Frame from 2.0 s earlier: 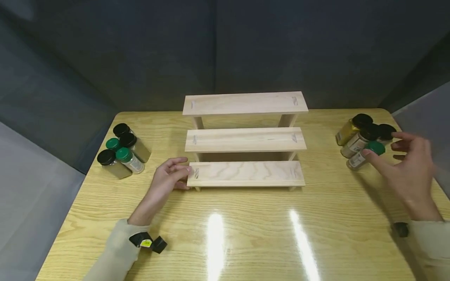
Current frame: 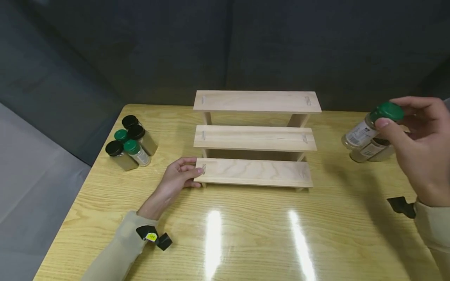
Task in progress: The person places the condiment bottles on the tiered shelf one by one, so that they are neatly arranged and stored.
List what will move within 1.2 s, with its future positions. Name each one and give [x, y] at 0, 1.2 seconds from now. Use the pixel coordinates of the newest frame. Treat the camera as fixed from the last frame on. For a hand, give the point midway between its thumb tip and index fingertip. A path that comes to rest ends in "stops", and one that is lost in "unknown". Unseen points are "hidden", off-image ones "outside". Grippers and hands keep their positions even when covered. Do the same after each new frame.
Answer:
small green-capped spice jar: [371, 126] [263, 75]
right hand: [387, 110] [273, 59]

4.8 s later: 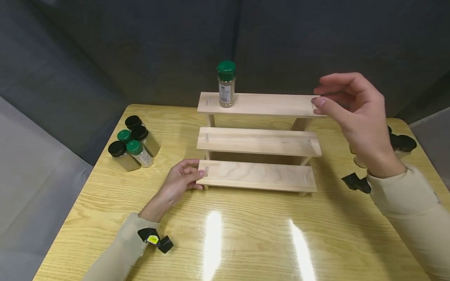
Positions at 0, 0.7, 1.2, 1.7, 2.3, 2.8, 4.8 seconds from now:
right hand: [323, 93] [379, 113] [402, 129] [416, 135] [412, 139] [408, 140] unknown

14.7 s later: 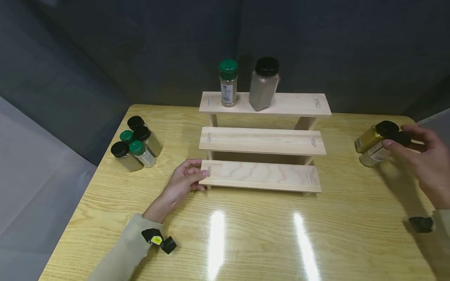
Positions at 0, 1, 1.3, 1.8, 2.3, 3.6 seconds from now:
tall round black-capped labeled spice jar: [381, 151] [386, 153] [389, 154] [403, 140] hidden [313, 78]
right hand: [395, 135] [399, 143] [403, 142] [414, 123] unknown

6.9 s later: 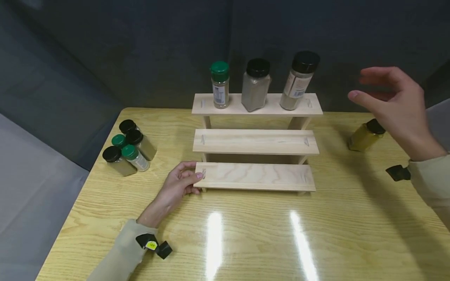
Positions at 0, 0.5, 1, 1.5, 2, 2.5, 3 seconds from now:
right hand: [359, 84] [379, 95] [380, 109] [376, 120] [373, 123] [372, 126] [373, 127]

